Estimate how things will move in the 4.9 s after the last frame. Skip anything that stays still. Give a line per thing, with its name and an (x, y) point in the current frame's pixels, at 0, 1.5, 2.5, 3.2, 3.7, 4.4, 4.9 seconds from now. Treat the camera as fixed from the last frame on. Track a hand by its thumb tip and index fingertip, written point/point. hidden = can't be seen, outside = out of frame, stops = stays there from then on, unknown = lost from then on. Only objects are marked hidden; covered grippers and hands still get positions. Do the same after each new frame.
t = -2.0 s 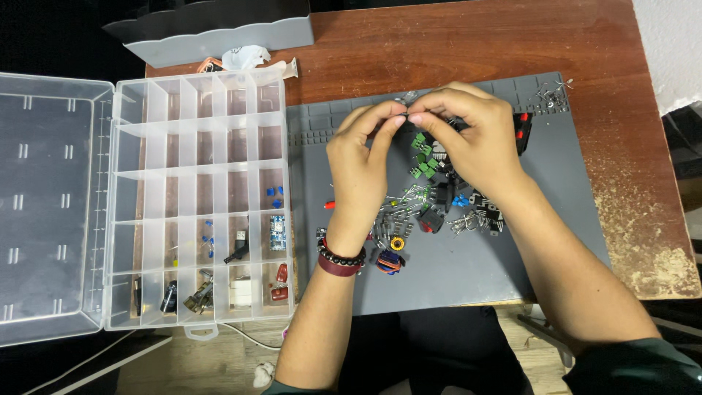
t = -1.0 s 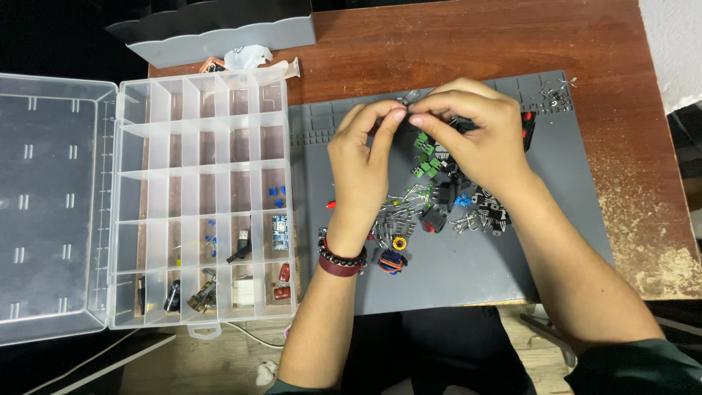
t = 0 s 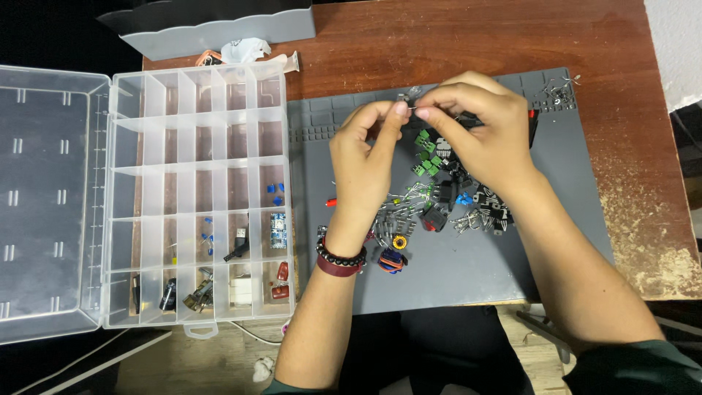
small blue LED: (407, 106) (405, 102) (407, 103) (404, 107) (398, 105) (185, 222) (202, 223)
left hand: (402, 108)/(409, 115) (401, 108)/(402, 106) (417, 114)/(412, 100) (420, 112)/(409, 106) (406, 110)/(405, 108) (195, 226)/(187, 223) (197, 230)/(195, 227)
right hand: (418, 107)/(420, 109) (413, 116)/(419, 101) (421, 104)/(421, 104) (416, 115)/(417, 114) (414, 111)/(418, 121) (412, 109)/(417, 115) (401, 127)/(405, 130)

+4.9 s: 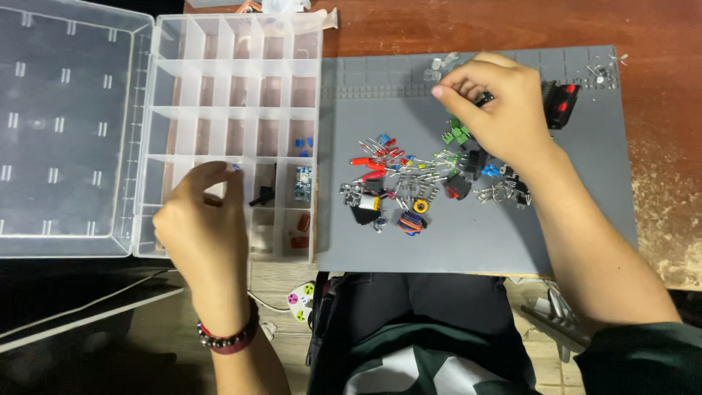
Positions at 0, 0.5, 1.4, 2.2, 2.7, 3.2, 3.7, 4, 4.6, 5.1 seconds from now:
small blue LED: (408, 158) (414, 160) (454, 64) (448, 73) (446, 65) (445, 68) (442, 65) stops
left hand: (230, 173)/(227, 169) (409, 166)/(422, 145) (445, 72)/(444, 69) (449, 79)/(444, 56) (444, 59)/(448, 65) (442, 64)/(443, 60) (443, 62)/(444, 53) (442, 62)/(440, 64) (443, 63)/(440, 69) (447, 66)/(452, 61)
right hand: (438, 89)/(441, 93) (434, 101)/(439, 104) (476, 51)/(470, 53) (458, 67)/(452, 70) (455, 69)/(450, 69) (451, 73)/(453, 66) (449, 75)/(448, 70) (450, 73)/(459, 57) (448, 70)/(446, 67) (454, 71)/(455, 70)

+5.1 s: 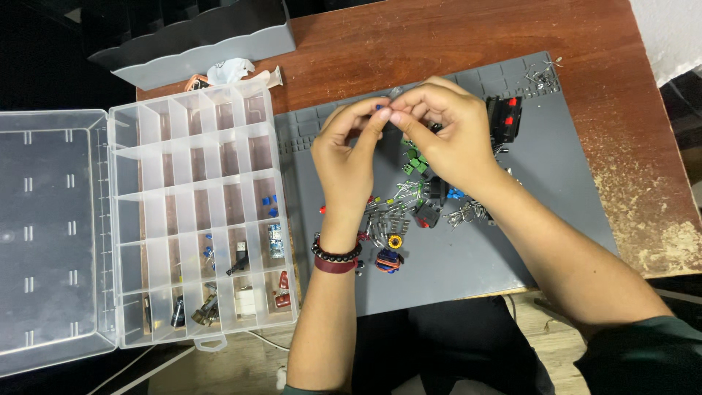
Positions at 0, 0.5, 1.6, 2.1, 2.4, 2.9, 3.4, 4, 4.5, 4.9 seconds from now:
small blue LED: (380, 108) (378, 105) (399, 114) (394, 107) (390, 109) (386, 111) (389, 111) (388, 103) (387, 110) (393, 99)
left hand: (384, 111)/(388, 105) (383, 109)/(388, 105) (406, 124)/(395, 115) (384, 113)/(389, 107) (377, 114)/(382, 112) (377, 113)/(383, 110) (386, 113)/(384, 106) (379, 107)/(380, 102) (382, 111)/(380, 109) (360, 104)/(364, 98)
right hand: (393, 112)/(393, 112) (395, 113)/(393, 113) (400, 102)/(401, 99) (402, 100)/(399, 101) (395, 113)/(393, 108) (393, 113)/(391, 111) (396, 107)/(391, 108) (396, 104)/(394, 96) (392, 108)/(392, 111) (400, 96)/(400, 96)

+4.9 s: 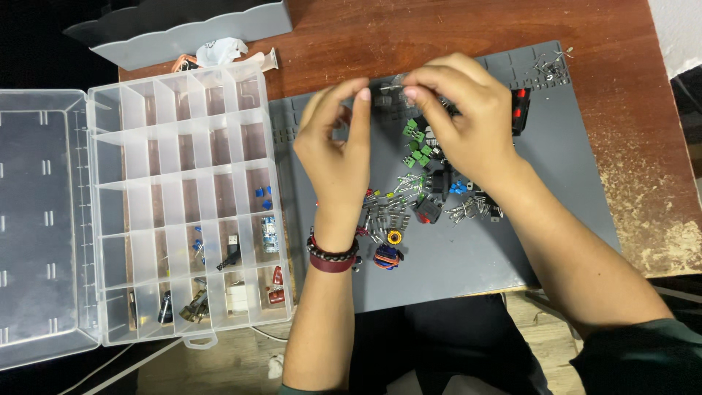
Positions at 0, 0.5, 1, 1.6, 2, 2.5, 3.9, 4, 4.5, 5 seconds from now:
small blue LED: (399, 87) (399, 96) (400, 87) (389, 89) (398, 94) (405, 102) (412, 81) (416, 83) (404, 102) (391, 98)
left hand: (363, 92)/(367, 84) (390, 100)/(394, 99) (359, 93)/(376, 85) (377, 96)/(379, 95) (389, 101)/(393, 105) (399, 106)/(401, 106) (397, 107)/(398, 98) (403, 110)/(404, 98) (402, 106)/(404, 90) (384, 102)/(388, 99)
right hand: (407, 84)/(406, 83) (405, 89)/(402, 94) (411, 83)/(408, 86) (412, 84)/(405, 59) (404, 94)/(403, 96) (407, 95)/(408, 99) (401, 100)/(401, 91) (403, 97)/(400, 91) (398, 109)/(392, 113) (389, 125)/(385, 110)

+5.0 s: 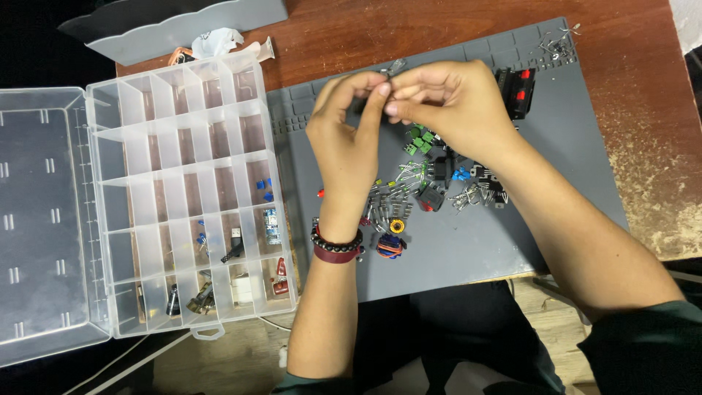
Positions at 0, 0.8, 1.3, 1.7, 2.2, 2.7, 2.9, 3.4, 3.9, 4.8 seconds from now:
small blue LED: (388, 82) (393, 85) (395, 83) (381, 79) (400, 85) (398, 84) (400, 85) (400, 82) (395, 80) (408, 84)
left hand: (380, 86)/(384, 83) (389, 89)/(392, 88) (392, 89)/(392, 85) (381, 84)/(377, 78) (398, 89)/(398, 83) (398, 89)/(394, 82) (399, 90)/(397, 85) (397, 89)/(395, 82) (393, 87)/(391, 81) (408, 89)/(411, 81)
right hand: (387, 110)/(383, 95) (405, 77)/(406, 80) (406, 69)/(409, 73) (419, 54)/(408, 54) (408, 75)/(407, 77) (400, 79)/(406, 65) (404, 76)/(408, 66) (405, 71)/(407, 63) (424, 50)/(426, 11) (416, 62)/(419, 43)

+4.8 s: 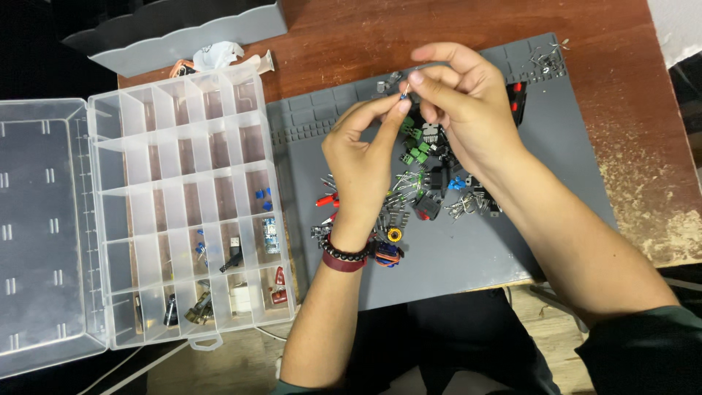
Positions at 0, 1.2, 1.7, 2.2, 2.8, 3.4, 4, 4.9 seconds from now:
small blue LED: (404, 98) (395, 97) (399, 95) (407, 97) (407, 97) (388, 90) (192, 260) hidden
left hand: (403, 103)/(407, 95) (397, 102)/(398, 100) (400, 101)/(403, 99) (405, 103)/(406, 99) (406, 103)/(409, 103) (389, 102)/(390, 94) (191, 266)/(186, 265) (328, 187)/(346, 161)
right hand: (411, 76)/(414, 58) (397, 93)/(400, 75) (403, 83)/(403, 63) (428, 59)/(412, 53) (408, 82)/(415, 76) (460, 28)/(448, 46) (442, 38)/(433, 57) (433, 50)/(425, 69)

